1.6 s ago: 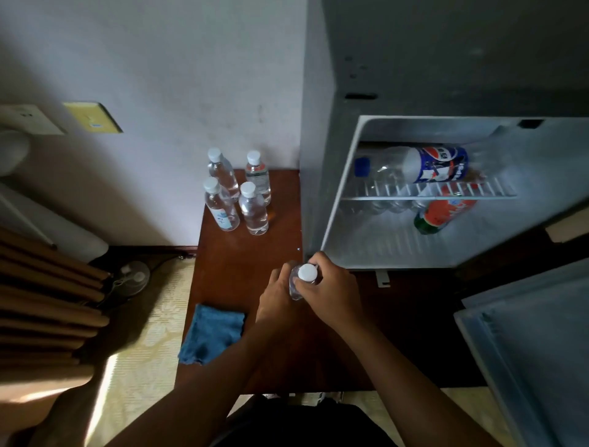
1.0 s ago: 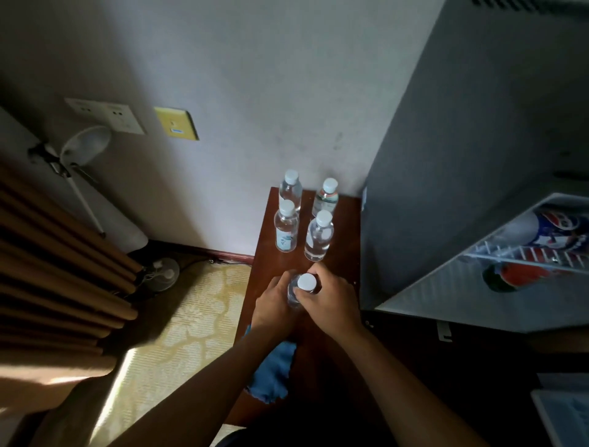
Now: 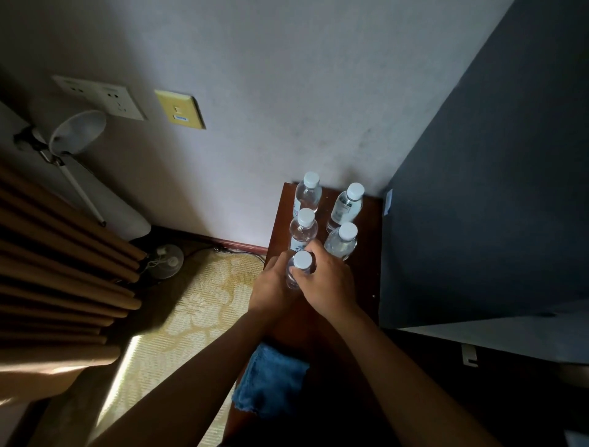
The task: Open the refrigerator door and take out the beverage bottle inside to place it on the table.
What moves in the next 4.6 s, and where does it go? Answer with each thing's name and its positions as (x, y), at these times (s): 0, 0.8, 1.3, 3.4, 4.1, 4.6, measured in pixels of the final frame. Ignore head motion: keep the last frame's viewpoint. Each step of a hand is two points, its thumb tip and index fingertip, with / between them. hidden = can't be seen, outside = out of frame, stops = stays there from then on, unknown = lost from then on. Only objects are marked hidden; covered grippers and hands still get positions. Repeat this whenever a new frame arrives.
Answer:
clear water bottle with white cap: hidden hidden hidden (498, 301) (541, 356) (518, 400)
left hand: (303, 277)/(295, 255) (314, 320)/(304, 298) (404, 368)/(405, 354) (476, 308)/(451, 277) (489, 363)/(470, 311) (472, 385)/(462, 349)
right hand: (291, 266)/(302, 251) (332, 316)/(333, 303) (434, 363)/(425, 358) (461, 289)/(481, 279) (504, 344)/(528, 336) (494, 375)/(513, 371)

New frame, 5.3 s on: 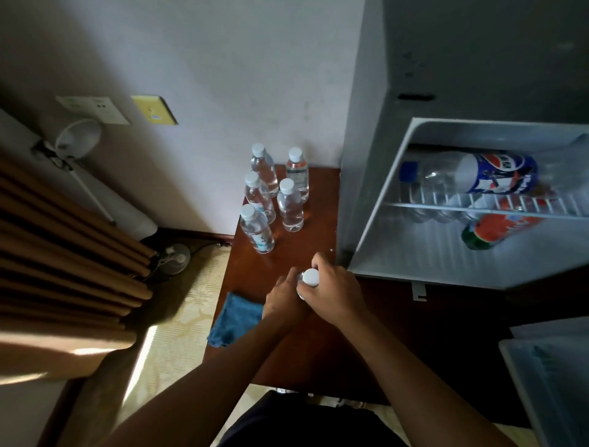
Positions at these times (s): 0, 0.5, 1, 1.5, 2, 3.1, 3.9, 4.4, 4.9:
clear water bottle with white cap: (306, 283) (285, 267) (286, 246) (284, 232) stops
left hand: (310, 292)/(304, 275) (294, 283)/(281, 272) (302, 278)/(287, 259) (296, 256)/(293, 253) (294, 243)/(285, 244) (382, 289)/(385, 296) (419, 248)/(427, 236) (410, 234)/(404, 224) (402, 239)/(398, 224)
right hand: (297, 276)/(313, 270) (274, 262)/(281, 246) (275, 239)/(282, 220) (274, 224)/(284, 207) (274, 225)/(285, 209) (398, 285)/(395, 291) (433, 232)/(444, 216) (427, 209)/(431, 208) (420, 206)/(428, 213)

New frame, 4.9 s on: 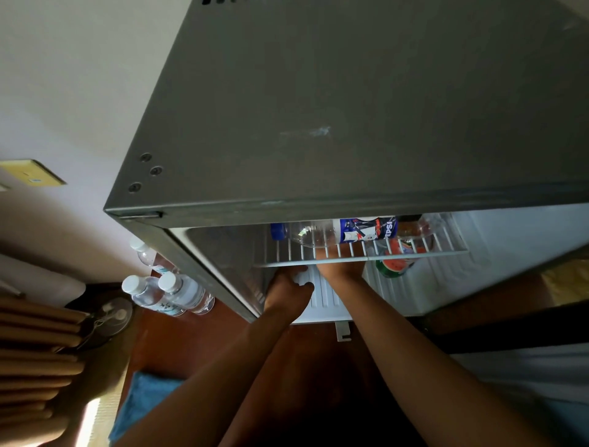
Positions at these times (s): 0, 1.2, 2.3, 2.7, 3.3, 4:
clear water bottle with white cap: hidden (288, 338) (139, 353) (148, 338) (151, 326) (153, 331)
left hand: (309, 284)/(306, 267) (297, 352)/(286, 322) (136, 368)/(141, 340) (149, 348)/(145, 325) (156, 333)/(148, 313) (162, 344)/(147, 347)
right hand: (319, 249)/(333, 251) (273, 345)/(288, 318) (108, 364)/(125, 337) (110, 348)/(126, 324) (118, 333)/(130, 308) (150, 349)/(161, 321)

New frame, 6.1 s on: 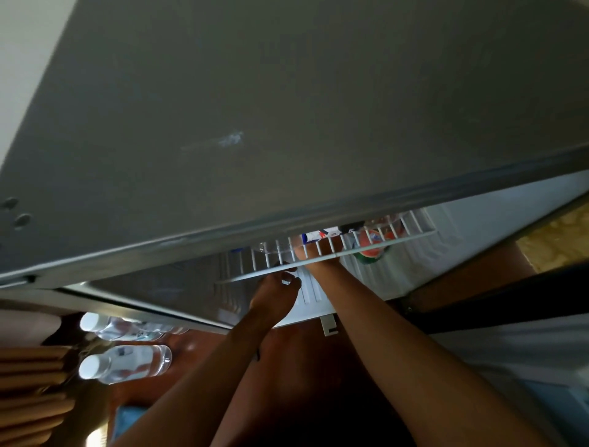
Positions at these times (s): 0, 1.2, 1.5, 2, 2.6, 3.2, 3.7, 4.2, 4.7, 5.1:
clear water bottle with white cap: hidden (316, 356) (259, 408) (167, 436) (145, 416) (150, 391) (148, 369) (148, 363) (152, 357) (152, 357)
left hand: (295, 276)/(295, 272) (323, 364)/(306, 332) (270, 411)/(264, 359) (197, 415)/(197, 389) (183, 397)/(171, 372) (183, 390)/(168, 366) (182, 370)/(177, 373) (182, 371)/(170, 374) (261, 389)/(264, 381) (322, 321)/(323, 315)
right hand: (312, 259)/(291, 231) (302, 330)/(313, 315) (253, 376)/(263, 364) (159, 422)/(172, 399) (146, 416)/(148, 386) (151, 397)/(151, 369) (144, 379)/(143, 348) (148, 381)/(158, 330) (260, 353)/(262, 329) (346, 290)/(360, 267)

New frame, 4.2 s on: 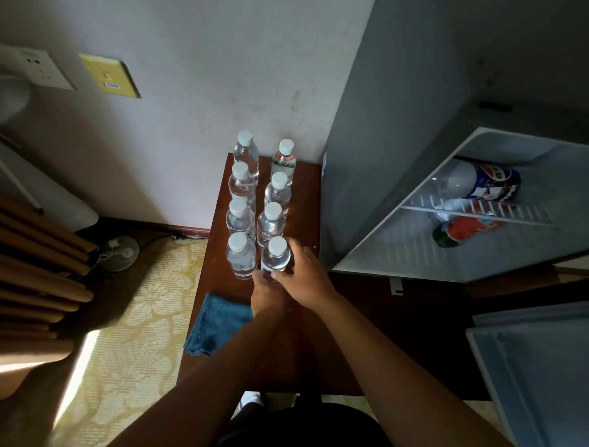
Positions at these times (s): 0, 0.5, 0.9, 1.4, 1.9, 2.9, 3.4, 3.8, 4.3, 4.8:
orange soda bottle with red cap: (467, 228) (467, 228) (467, 228) (472, 223) (462, 227) (318, 308) (272, 296) (278, 288) (285, 296) (287, 297)
left hand: (284, 278)/(272, 277) (356, 310)/(357, 305) (420, 273)/(422, 268) (457, 232)/(447, 230) (453, 238)/(458, 228) (328, 329)/(310, 287) (277, 310)/(260, 283) (285, 300)/(267, 276) (293, 308)/(270, 280) (315, 342)/(313, 333)
right hand: (271, 271)/(283, 235) (367, 279)/(368, 264) (449, 254)/(460, 242) (477, 227)/(502, 217) (466, 229)/(481, 219) (314, 322)/(326, 286) (269, 326)/(279, 278) (277, 315)/(288, 271) (284, 313)/(297, 277) (333, 337)/(342, 307)

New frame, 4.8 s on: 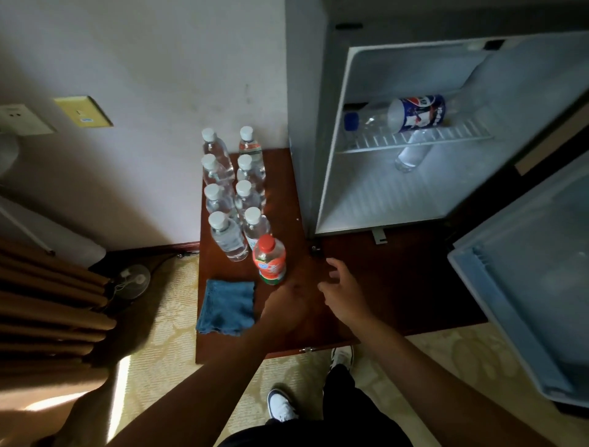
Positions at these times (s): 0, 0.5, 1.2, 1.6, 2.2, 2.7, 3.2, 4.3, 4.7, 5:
clear water bottle with white label: (414, 152) (414, 152) hidden hidden hidden (400, 196) (368, 235) (281, 297) (273, 294) (274, 295)
left hand: (307, 294)/(306, 289) (375, 233)/(375, 229) (416, 184)/(397, 179) unknown
right hand: (320, 283)/(324, 258) (391, 231)/(393, 214) (419, 152)/(434, 144) unknown

